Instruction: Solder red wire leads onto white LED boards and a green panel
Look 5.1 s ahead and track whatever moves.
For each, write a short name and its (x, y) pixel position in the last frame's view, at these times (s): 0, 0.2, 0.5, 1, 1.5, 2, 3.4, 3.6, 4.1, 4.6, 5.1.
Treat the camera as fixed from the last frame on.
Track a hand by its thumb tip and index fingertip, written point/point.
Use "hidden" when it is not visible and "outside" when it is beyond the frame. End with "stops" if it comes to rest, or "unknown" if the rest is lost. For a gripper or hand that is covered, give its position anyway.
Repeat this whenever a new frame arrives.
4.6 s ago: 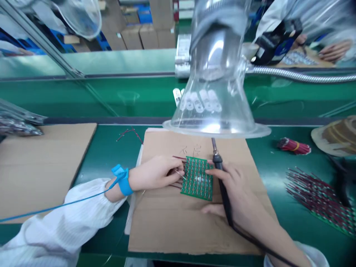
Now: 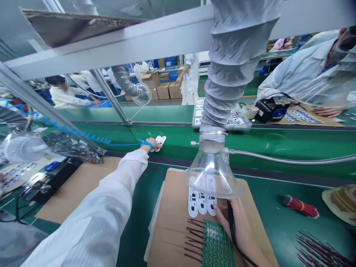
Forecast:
black soldering iron: (230, 214) (229, 211) (228, 211) (222, 214) (228, 215) (227, 217) (270, 234) (270, 236) (264, 236) (263, 235) (260, 235)
three white LED boards: (202, 197) (202, 197) (202, 197) (201, 196) (212, 207) stops
two white LED boards: (159, 142) (158, 143) (162, 152) (179, 187) (187, 197) stops
left hand: (161, 145)/(159, 142) (161, 145)/(159, 142) (166, 157)/(159, 157) (179, 189)/(175, 182) (189, 202)/(181, 194) (189, 203)/(181, 197) (193, 194)/(183, 201) (192, 195)/(182, 202) (194, 197)/(195, 197) (194, 196)/(195, 196) (193, 197)/(187, 204)
right hand: (215, 202)/(218, 194) (215, 202)/(217, 195) (215, 202)/(216, 199) (210, 205)/(210, 196) (215, 210)/(216, 200) (215, 214)/(216, 205) (259, 226)/(263, 222) (264, 228)/(262, 229) (254, 230)/(254, 227) (255, 230)/(255, 227) (249, 229)/(250, 225)

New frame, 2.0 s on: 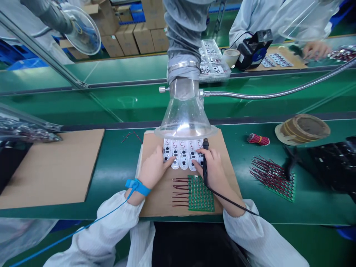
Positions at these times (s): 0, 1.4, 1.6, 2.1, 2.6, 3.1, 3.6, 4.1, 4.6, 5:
black soldering iron: (205, 159) (237, 162) (237, 164) (232, 165) (232, 164) (230, 165) (228, 164) (223, 166) stops
left hand: (172, 157)/(165, 154) (174, 148)/(165, 155) (173, 149)/(164, 157) (176, 151)/(177, 151) (175, 150)/(176, 150) (175, 151)/(169, 158) (171, 148)/(169, 149) (172, 150)/(170, 151) stops
right hand: (195, 160)/(196, 152) (230, 159)/(233, 156) (233, 159)/(231, 161) (226, 163)/(226, 161) (226, 163)/(226, 161) (222, 163)/(222, 161) (228, 159)/(226, 160) (216, 163)/(216, 162) (217, 163)/(217, 162) (213, 163)/(213, 161)

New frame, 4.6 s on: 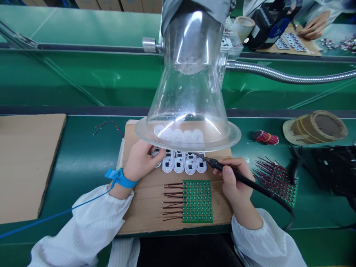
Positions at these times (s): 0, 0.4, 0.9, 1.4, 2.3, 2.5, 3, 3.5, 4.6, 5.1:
black soldering iron: (227, 171) (225, 170) (226, 167) (218, 168) (216, 167) (213, 166) (213, 166) (205, 165) (202, 163) (201, 159)
thin silver solder wire: (166, 149) (168, 148) (155, 142) (155, 142) (155, 142) (155, 142) (152, 141) (151, 141) (151, 142) (146, 139)
left hand: (164, 146)/(161, 147) (165, 147)/(163, 147) (155, 143)/(151, 143) (153, 143)/(151, 145) (153, 144)/(150, 144) (152, 143)/(149, 145) (148, 142)/(145, 144) (148, 142)/(146, 143) (150, 145)/(147, 145) (142, 139)/(139, 140)
right hand: (221, 166)/(219, 164) (215, 165)/(215, 162) (226, 160)/(220, 162) (208, 162)/(208, 160) (207, 161)/(206, 159) (205, 160)/(204, 158) (206, 162)/(205, 159) (197, 160)/(197, 159) (193, 159)/(194, 157) (193, 156)/(191, 152)

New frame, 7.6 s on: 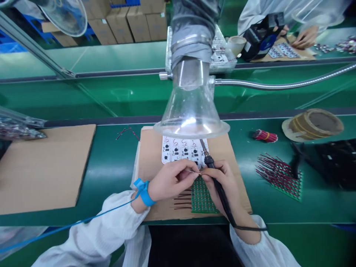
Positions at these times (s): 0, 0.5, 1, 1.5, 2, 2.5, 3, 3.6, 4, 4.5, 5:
black soldering iron: (222, 169) (251, 187) (251, 189) (251, 189) (246, 188) (245, 189) (248, 190) (239, 191) (237, 191) (238, 192) (234, 191)
thin silver solder wire: (196, 173) (178, 161) (179, 165) (179, 165) (180, 165) (180, 165) (173, 166) stops
left hand: (195, 174)/(196, 174) (176, 162)/(174, 163) (176, 165)/(176, 166) (176, 165)/(176, 165) (176, 165)/(176, 165) (176, 165)/(176, 166) (170, 166)/(170, 167) stops

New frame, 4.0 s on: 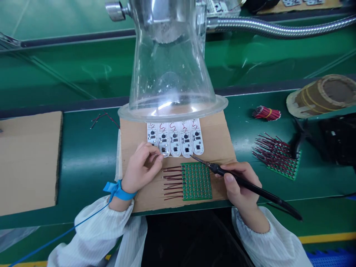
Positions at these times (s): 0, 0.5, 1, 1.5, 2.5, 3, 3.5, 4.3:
black soldering iron: (233, 177) (233, 177) (229, 177) (231, 176) (220, 173) (216, 173) (216, 172) (208, 173)
thin silver solder wire: (165, 155) (165, 154) (164, 155) (162, 154) (159, 152) (159, 152) (158, 153) (151, 153)
left hand: (160, 156)/(160, 158) (160, 155)/(159, 157) (160, 155)/(160, 157) (157, 155)/(157, 157) (154, 154)/(154, 156) (154, 153)/(153, 156) (153, 153)/(152, 155) (146, 153)/(145, 156)
right hand: (222, 174)/(223, 169) (223, 174)/(223, 169) (218, 175)/(219, 169) (222, 174)/(223, 167) (211, 171)/(211, 165) (207, 172)/(207, 165) (206, 172)/(206, 165) (199, 172)/(198, 166)

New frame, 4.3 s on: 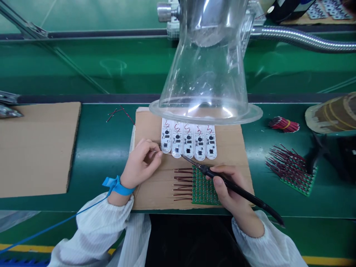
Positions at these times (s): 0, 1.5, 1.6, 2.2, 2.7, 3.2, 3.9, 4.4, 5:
black soldering iron: (221, 179) (215, 175) (215, 176) (214, 173) (207, 173) (206, 171) (203, 170) stops
thin silver solder wire: (164, 152) (165, 153) (164, 153) (155, 141) (154, 144) stops
left hand: (159, 152)/(159, 155) (160, 152)/(159, 156) (160, 152)/(158, 155) (148, 140)/(149, 141) (151, 145)/(148, 145) (152, 145)/(150, 146) stops
right hand: (211, 177)/(211, 171) (207, 178)/(206, 169) (207, 179)/(205, 169) (204, 175)/(204, 163) (199, 173)/(199, 164) (199, 171)/(199, 162) (197, 170)/(196, 162) stops

